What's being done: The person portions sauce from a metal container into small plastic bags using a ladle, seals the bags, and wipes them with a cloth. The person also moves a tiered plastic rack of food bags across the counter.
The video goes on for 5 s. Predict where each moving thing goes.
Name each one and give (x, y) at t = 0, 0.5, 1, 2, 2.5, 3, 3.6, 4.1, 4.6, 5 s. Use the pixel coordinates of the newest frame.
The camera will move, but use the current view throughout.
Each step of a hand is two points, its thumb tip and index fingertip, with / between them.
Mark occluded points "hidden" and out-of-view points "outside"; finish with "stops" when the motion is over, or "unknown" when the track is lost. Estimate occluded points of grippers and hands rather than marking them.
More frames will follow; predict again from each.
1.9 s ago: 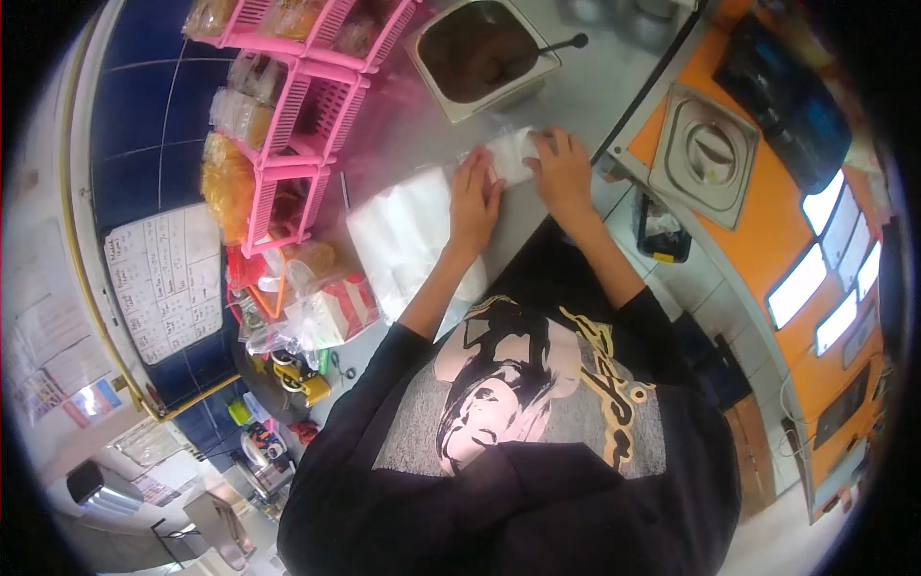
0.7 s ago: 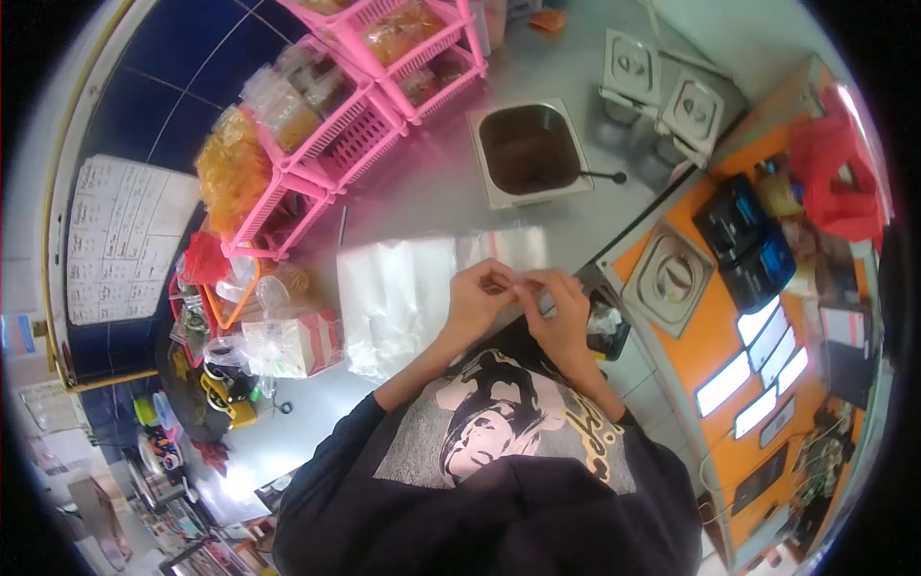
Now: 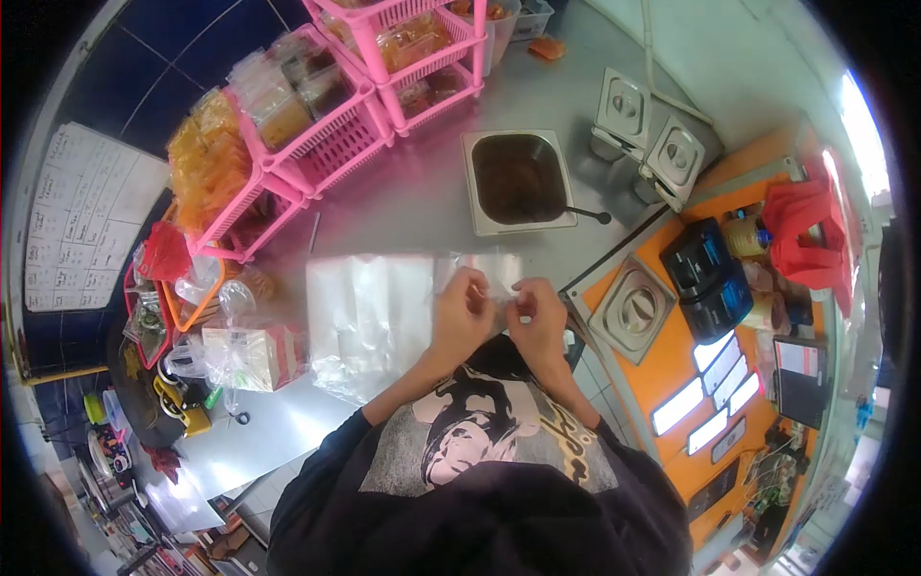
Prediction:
small clear zip bag: (498, 307) (510, 318) (489, 271) (445, 255) (432, 239) (442, 207) (514, 171) (522, 164) (522, 159) (522, 152)
black ladle: (570, 209) (570, 209) (570, 209) (568, 208) (573, 205) (573, 201) (611, 154) (592, 158) stops
left hand: (495, 300)/(489, 289) (506, 335)/(522, 291) (489, 266)/(488, 248) (450, 247)/(448, 248) (434, 222)/(439, 228) (463, 192)/(444, 180) (530, 180)/(500, 136) (543, 175)/(498, 125) (544, 169)/(507, 118) (544, 164)/(515, 119)
right hand: (511, 303)/(513, 295) (519, 320)/(517, 304) (600, 190)/(607, 189) (614, 197)/(601, 198) (629, 206)/(617, 207) (633, 209)/(620, 209) (688, 184)/(673, 178) (695, 190)/(672, 180) (707, 206)/(684, 195) (714, 230)/(690, 207)

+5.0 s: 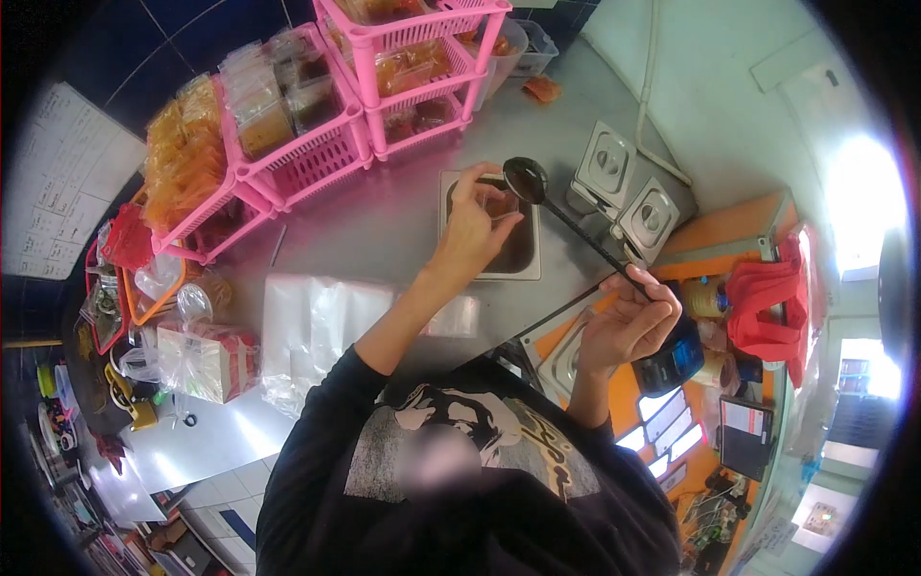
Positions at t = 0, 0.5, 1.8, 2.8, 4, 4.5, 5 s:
small clear zip bag: (498, 206) (500, 200) (497, 201) (494, 212) (512, 238) (524, 226) (521, 222)
black ladle: (570, 223) (565, 228) (561, 211) (541, 266) stops
left hand: (517, 219)/(497, 172) (518, 213)/(482, 160) (520, 215)/(482, 155) (507, 220)/(463, 155) (516, 228)/(488, 175) (537, 240)/(505, 171) (499, 214)/(478, 168)
right hand: (670, 313)/(651, 288) (643, 348)/(634, 314) (609, 254)/(599, 251) (544, 263)/(568, 248) (654, 375)/(667, 381) (525, 242)/(545, 242) (595, 264)/(618, 258)

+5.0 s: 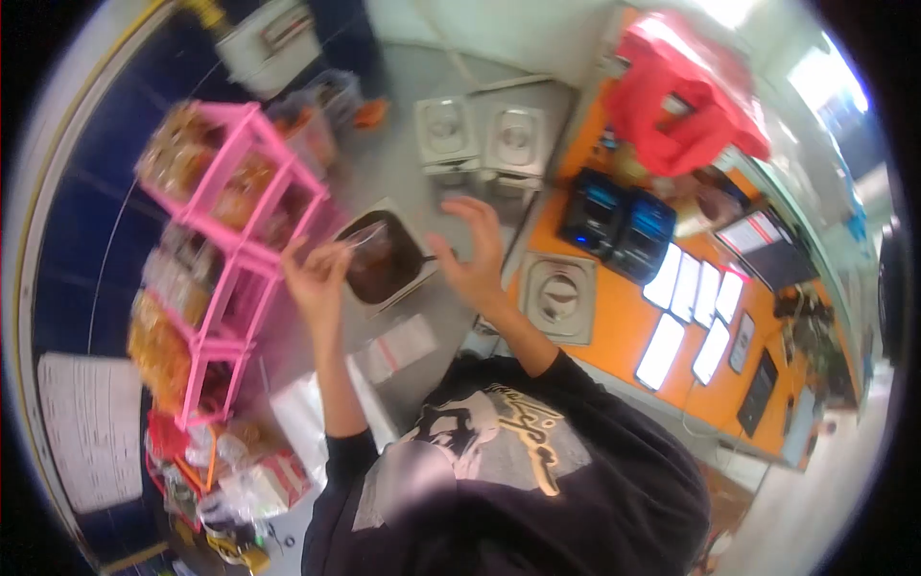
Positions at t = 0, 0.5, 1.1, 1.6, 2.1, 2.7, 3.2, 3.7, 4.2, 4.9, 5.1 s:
small clear zip bag: (368, 245) (353, 249) (327, 240) (321, 241) (338, 259) (376, 260) stops
left hand: (345, 254)/(307, 236) (338, 251)/(305, 239) (325, 245)/(298, 235) (320, 249)/(291, 239) (325, 269)/(294, 263) (355, 261)/(318, 262) (362, 267)/(323, 260) (358, 269)/(319, 264) (350, 264)/(311, 266) (362, 263)/(323, 256) (362, 262)/(326, 257)
right hand: (441, 230)/(451, 210) (712, 154)/(706, 151) (711, 400)/(710, 400) (566, 391)/(570, 390) (523, 378)/(523, 371) (386, 246)/(362, 211) (367, 262)/(340, 240) (371, 261)/(345, 232) (381, 253)/(367, 209) (379, 256)/(371, 220) (377, 253)/(369, 217)

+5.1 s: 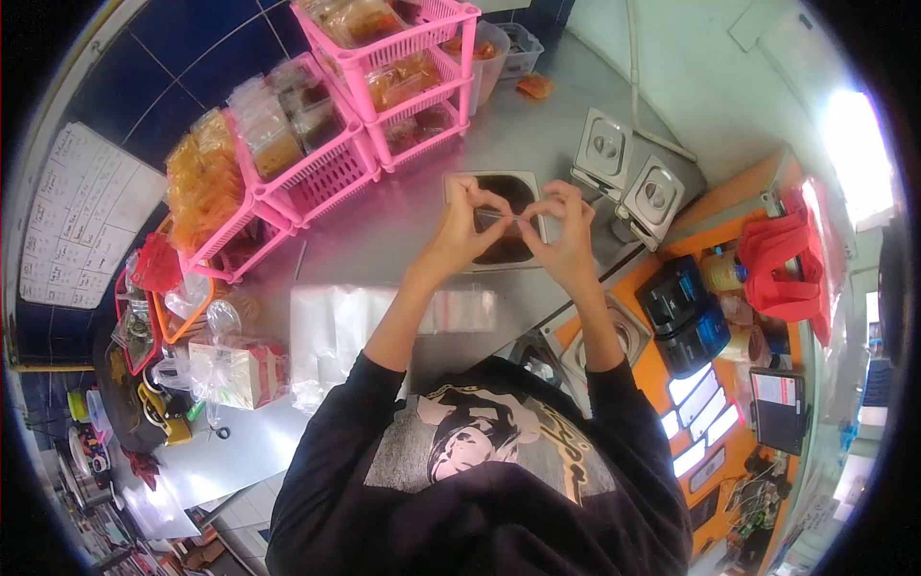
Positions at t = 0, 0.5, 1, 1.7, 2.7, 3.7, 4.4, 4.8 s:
small clear zip bag: (501, 226) (506, 212) (481, 195) (333, 264) stops
dark red cloth: (142, 468) (142, 468) (142, 468) (142, 468) (142, 468) (135, 463) (152, 519) (413, 518)
left hand: (505, 219)/(479, 194) (509, 202)/(483, 176) (474, 176)/(468, 156) (295, 298)/(288, 281) (404, 344)/(406, 333) (152, 459)/(152, 461) (189, 517)/(180, 512) (311, 322)/(305, 306)
right hand: (526, 221)/(547, 188) (525, 208)/(547, 176) (527, 207)/(566, 147) (614, 243)/(563, 204) (592, 506)/(541, 321) (268, 503)/(275, 480) (200, 505)/(192, 486) (480, 507)/(461, 477)

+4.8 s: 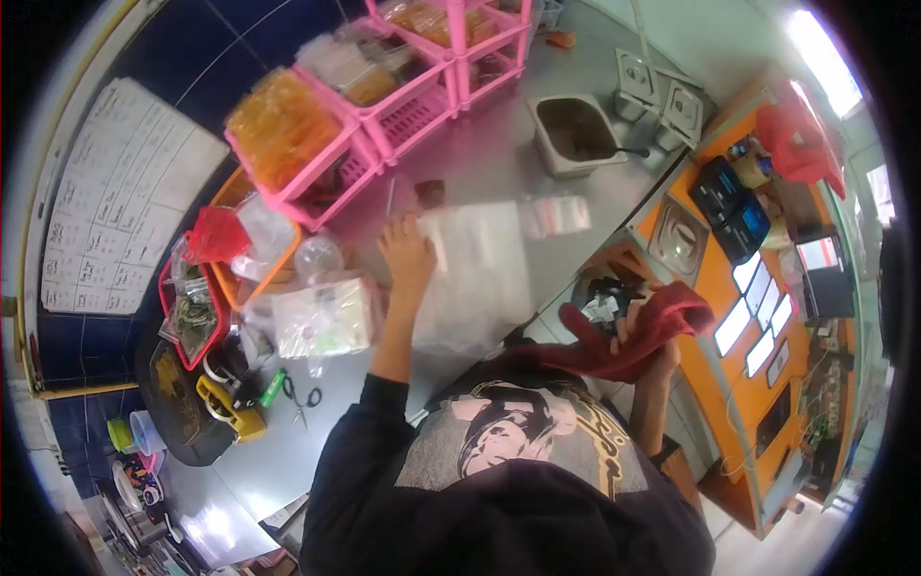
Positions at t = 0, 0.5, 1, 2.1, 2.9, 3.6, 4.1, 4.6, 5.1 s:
small clear zip bag: (430, 192) (401, 177) (409, 158) (502, 172) (429, 185) (367, 202) (377, 188) (398, 189) (427, 199)
dark red cloth: (640, 334) (508, 241) (514, 206) (548, 182) (529, 121) (503, 217) (489, 244) (454, 247) (493, 268)
left hand: (427, 235)/(421, 216) (399, 161)/(393, 160) (386, 136)/(385, 139) (505, 143)/(500, 147) (384, 119)/(394, 134) (285, 176)/(297, 147) (309, 154)/(319, 147) (380, 138)/(374, 156) (390, 163)/(393, 174)
right hand: (677, 323)/(648, 306) (467, 230)/(453, 203) (497, 174)/(489, 169) (532, 156)/(525, 146) (532, 155)/(521, 84) (498, 186)/(471, 180) (499, 202)/(466, 203) (413, 230)/(415, 159) (467, 250)/(469, 241)

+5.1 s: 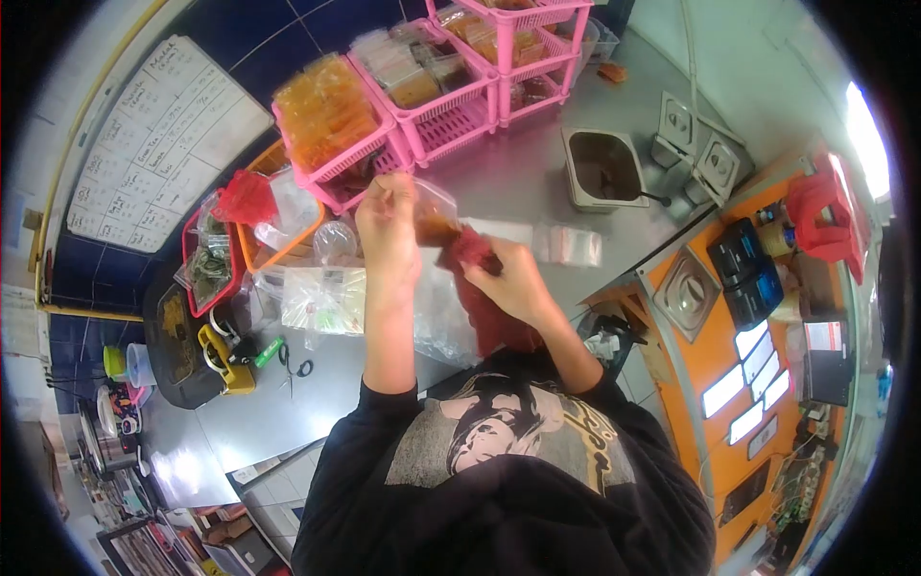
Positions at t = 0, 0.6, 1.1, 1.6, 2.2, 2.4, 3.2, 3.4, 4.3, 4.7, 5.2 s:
small clear zip bag: (435, 216) (459, 158) stops
dark red cloth: (485, 288) (600, 269) (500, 220) (494, 252) (478, 244) (468, 249) (394, 198) stops
small clear zip bag: hidden hidden hidden hidden hidden hidden (586, 244) (601, 241) (597, 257) (591, 262) (590, 248)
left hand: (409, 177)/(410, 188) (443, 150)/(438, 147) (465, 183)/(475, 156) (435, 212)/(455, 197) (431, 246)/(451, 237) (422, 254)/(438, 243) (494, 240)/(496, 197) (581, 255)/(576, 227) (586, 249)/(575, 245) (582, 256)/(572, 250) (590, 249)/(583, 243)
right hand: (465, 267)/(470, 259) (614, 238)/(599, 222) (510, 191)/(511, 154) (479, 252)/(446, 224) (482, 248)/(479, 260) (504, 265)/(498, 277) (604, 239)/(605, 233) (622, 238)/(623, 232) (592, 255)/(595, 239) (589, 259)/(589, 253) (598, 254)/(603, 248)

